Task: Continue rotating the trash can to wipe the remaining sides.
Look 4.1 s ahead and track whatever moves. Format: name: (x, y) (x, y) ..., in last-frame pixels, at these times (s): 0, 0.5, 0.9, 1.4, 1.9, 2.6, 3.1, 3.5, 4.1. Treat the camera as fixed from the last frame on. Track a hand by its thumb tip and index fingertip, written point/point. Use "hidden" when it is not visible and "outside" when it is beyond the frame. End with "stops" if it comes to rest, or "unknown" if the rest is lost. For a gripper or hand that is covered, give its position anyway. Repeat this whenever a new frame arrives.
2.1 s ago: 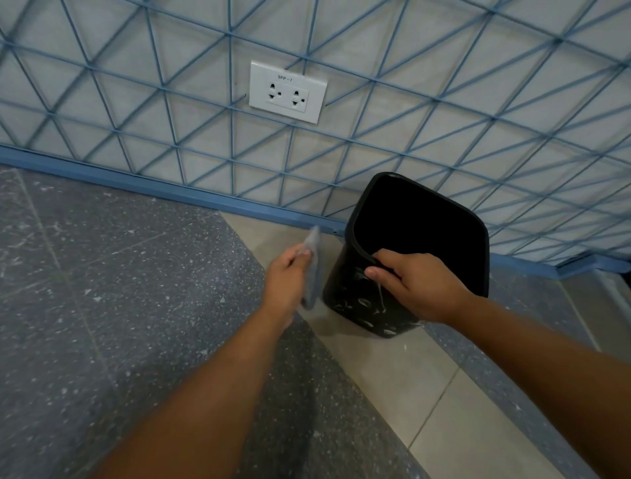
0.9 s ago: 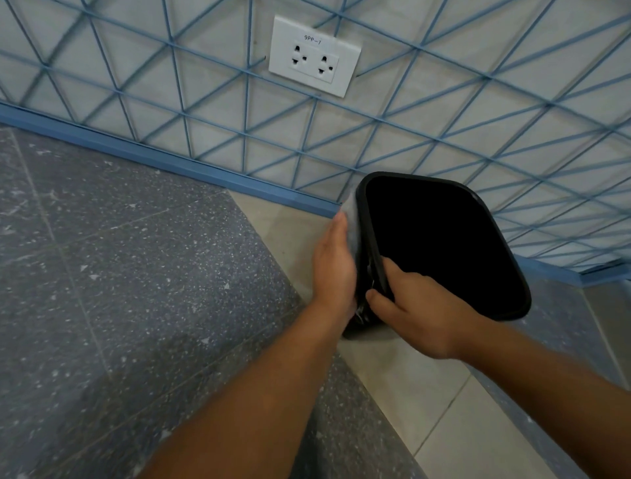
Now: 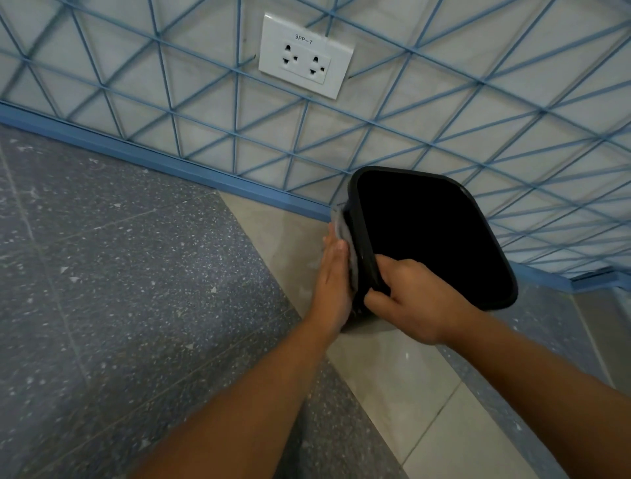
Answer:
gray cleaning cloth: (347, 245) (347, 244) (347, 239) (349, 254) (349, 242) (342, 234) (343, 242) (335, 209) (341, 231)
left hand: (341, 239)/(342, 223) (347, 238)/(339, 216) (341, 240)/(340, 220) (339, 239)/(345, 225) (342, 237)/(338, 219) (334, 225)/(332, 214) (337, 231)/(337, 215) (335, 217)/(329, 198) (348, 239)/(336, 219)
right hand: (362, 293)/(365, 285) (361, 289)/(366, 294) (360, 291)/(365, 296) (364, 298)/(372, 301) (369, 303)/(379, 303) (368, 300)/(381, 299) stops

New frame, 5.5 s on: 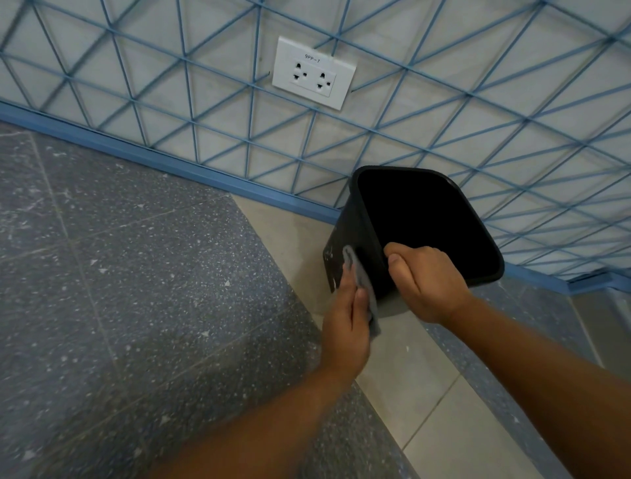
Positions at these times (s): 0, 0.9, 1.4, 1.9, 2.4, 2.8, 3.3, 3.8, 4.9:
gray cleaning cloth: (363, 283) (365, 297) (344, 279) (337, 273) (333, 265) (332, 288) (323, 294) (350, 313) (321, 253)
left hand: (361, 289)/(353, 264) (360, 296)/(355, 286) (340, 279)/(336, 268) (336, 271)/(335, 267) (335, 261)/(333, 255) (328, 285)/(334, 285) (329, 286)/(344, 294) (325, 290)/(354, 306) (317, 235)/(337, 238)
right hand: (388, 254)/(402, 275) (370, 262)/(389, 274) (368, 262)/(383, 278) (365, 261)/(381, 278) (364, 261)/(381, 277) (368, 267)/(385, 285) (366, 270)/(385, 288) (366, 271)/(383, 289) (368, 282)/(383, 297)

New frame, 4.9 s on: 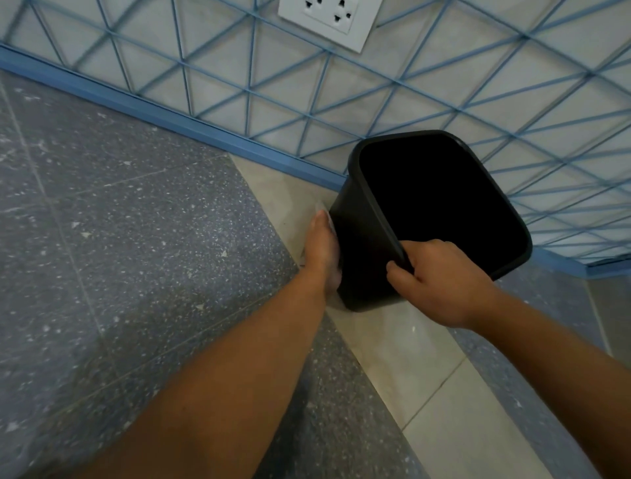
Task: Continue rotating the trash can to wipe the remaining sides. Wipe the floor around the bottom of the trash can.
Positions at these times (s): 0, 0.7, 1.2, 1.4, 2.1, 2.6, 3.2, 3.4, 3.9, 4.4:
black trash can: (424, 217) (428, 216) (423, 216) (423, 213) (402, 211) (400, 195) (412, 190) stops
gray cleaning cloth: (328, 225) (341, 212) (340, 268) (351, 296) (274, 264) (229, 191) (229, 195) (222, 227) (235, 214) (255, 198)
left hand: (325, 205)/(347, 210) (332, 200)/(334, 190) (329, 254)/(332, 259) (340, 277)/(341, 287) (301, 240)/(278, 223) (270, 165)/(260, 159) (229, 188)/(244, 187) (212, 216)/(228, 209) (226, 188)/(230, 186) (233, 162)/(241, 161)
right hand: (382, 263)/(399, 281) (383, 262)/(405, 280) (383, 260)/(402, 277) (385, 252)/(406, 268) (420, 256)/(413, 245) (425, 239)/(423, 214) (239, 201)/(255, 193) (239, 230)/(260, 238) (269, 198)/(267, 206) (295, 186)/(293, 183)

